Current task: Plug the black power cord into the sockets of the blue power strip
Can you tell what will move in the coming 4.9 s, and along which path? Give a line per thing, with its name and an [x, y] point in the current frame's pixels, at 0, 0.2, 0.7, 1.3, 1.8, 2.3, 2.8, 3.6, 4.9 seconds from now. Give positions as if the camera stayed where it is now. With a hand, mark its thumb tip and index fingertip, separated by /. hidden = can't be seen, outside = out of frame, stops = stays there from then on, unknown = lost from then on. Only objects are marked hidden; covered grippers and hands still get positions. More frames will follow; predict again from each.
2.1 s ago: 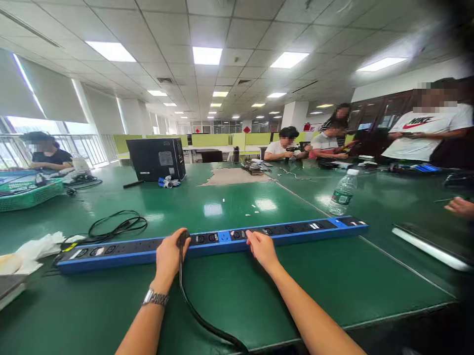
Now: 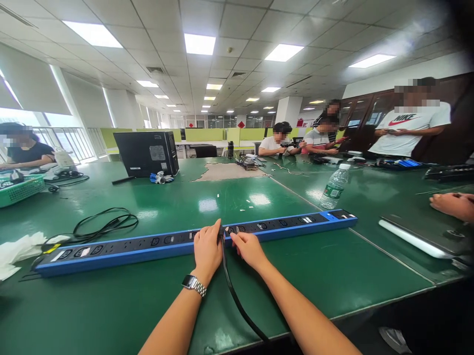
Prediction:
black power cord with plug: [228, 281] [225, 281] [275, 271] [275, 274] [273, 269] [176, 282] [172, 285] [172, 281] [227, 277]
left hand: [219, 236]/[222, 221] [215, 232]/[215, 219] [230, 239]/[230, 223] [225, 238]/[228, 230] [227, 239]/[225, 222] [175, 226]/[168, 218] [181, 233]/[181, 226] [188, 227]/[182, 221] [215, 233]/[220, 221]
right hand: [231, 234]/[234, 248] [228, 236]/[232, 250] [248, 220]/[244, 233] [255, 221]/[258, 232] [252, 220]/[252, 237] [229, 237]/[232, 253] stops

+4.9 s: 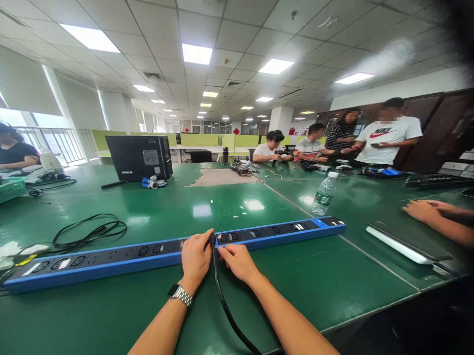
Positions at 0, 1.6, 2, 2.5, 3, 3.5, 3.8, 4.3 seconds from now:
black power cord with plug: [218, 288] [270, 280] [271, 280] [274, 272] [210, 290] [163, 296] [163, 297] [158, 299]
left hand: [207, 241]/[212, 229] [217, 246]/[221, 238] [218, 246]/[222, 238] [217, 246]/[220, 234] [194, 235]/[190, 223] [172, 240]/[170, 233] stops
right hand: [219, 247]/[223, 263] [251, 228]/[250, 237] [249, 229]/[251, 239] [253, 223]/[252, 235] [221, 246]/[226, 259] [219, 248]/[225, 263] stops

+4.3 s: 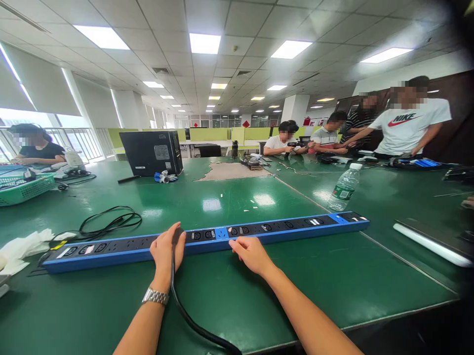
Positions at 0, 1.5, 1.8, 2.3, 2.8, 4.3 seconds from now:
black power cord with plug: [173, 286] [218, 284] [220, 284] [231, 283] [234, 280] [285, 276]
left hand: [182, 233]/[181, 224] [223, 228]/[221, 224] [223, 230]/[221, 225] [221, 238]/[225, 223] [221, 235]/[223, 224] [227, 238]/[229, 228]
right hand: [231, 242]/[237, 256] [229, 246]/[237, 258] [229, 245]/[237, 259] [228, 236]/[229, 253] [234, 231]/[226, 249] [261, 222]/[264, 233]

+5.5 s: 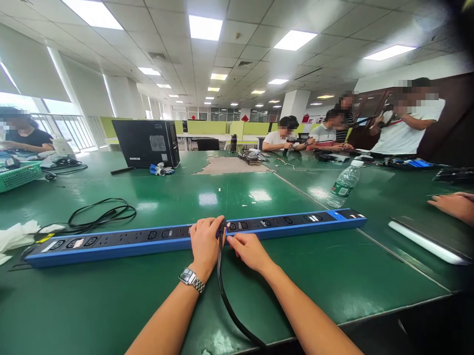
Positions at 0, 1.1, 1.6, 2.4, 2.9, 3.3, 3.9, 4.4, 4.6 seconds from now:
black power cord with plug: [221, 282] [175, 284] [172, 284] [172, 284] [201, 279] [221, 280] [229, 279] [227, 278] [237, 278]
left hand: [223, 228]/[223, 218] [180, 227]/[176, 219] [180, 233]/[182, 224] [181, 232]/[181, 224] [209, 226]/[207, 216] [221, 228]/[220, 219] [217, 231]/[221, 219] [213, 227]/[217, 215] [217, 230]/[222, 218]
right hand: [227, 237]/[234, 252] [227, 237]/[232, 251] [227, 238]/[232, 252] [227, 240]/[233, 253] [227, 240]/[233, 253] [227, 241]/[234, 253] [227, 240]/[234, 253] [229, 231]/[231, 246] [233, 225]/[228, 243]

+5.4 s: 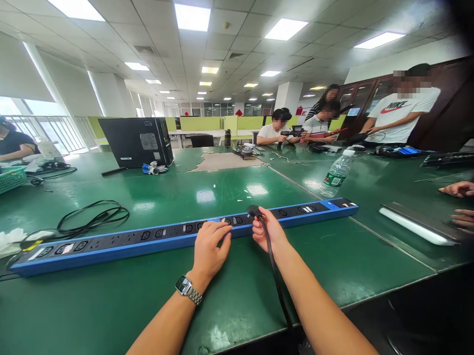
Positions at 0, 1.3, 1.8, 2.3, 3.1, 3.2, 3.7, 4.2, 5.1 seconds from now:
black power cord with plug: [274, 266] hidden [284, 270] [293, 266] [213, 281] [216, 281] [227, 282] [206, 278] [162, 285]
left hand: [229, 233]/[234, 228] [228, 234]/[233, 231] [226, 234]/[230, 231] [227, 235]/[224, 215] [216, 222]/[213, 215] [218, 223]/[217, 214] [216, 227]/[221, 214] [205, 216]/[200, 206] [173, 228]/[171, 219]

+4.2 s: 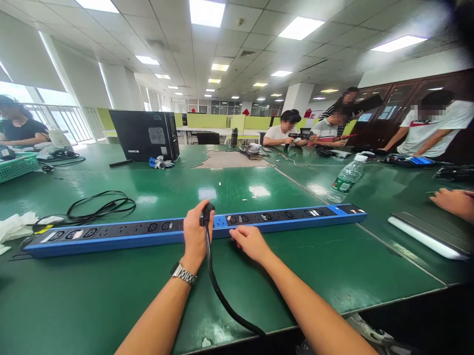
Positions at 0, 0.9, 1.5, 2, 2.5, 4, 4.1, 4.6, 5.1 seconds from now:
black power cord with plug: [211, 272] [167, 276] [167, 279] [170, 281] [205, 278] [283, 263] [282, 262] [287, 264] [287, 262]
left hand: [212, 211]/[208, 201] [180, 222]/[178, 212] [181, 223]/[181, 214] [183, 225]/[183, 216] [210, 221]/[207, 212] [236, 230]/[238, 215] [236, 229]/[236, 214] [229, 226]/[231, 218] [229, 228]/[229, 215]
right hand: [231, 231]/[236, 243] [231, 228]/[234, 242] [230, 230]/[234, 244] [230, 230]/[233, 244] [230, 231]/[233, 244] [245, 214]/[244, 228] [256, 208]/[254, 221] [259, 210]/[266, 219] [265, 206]/[268, 219]

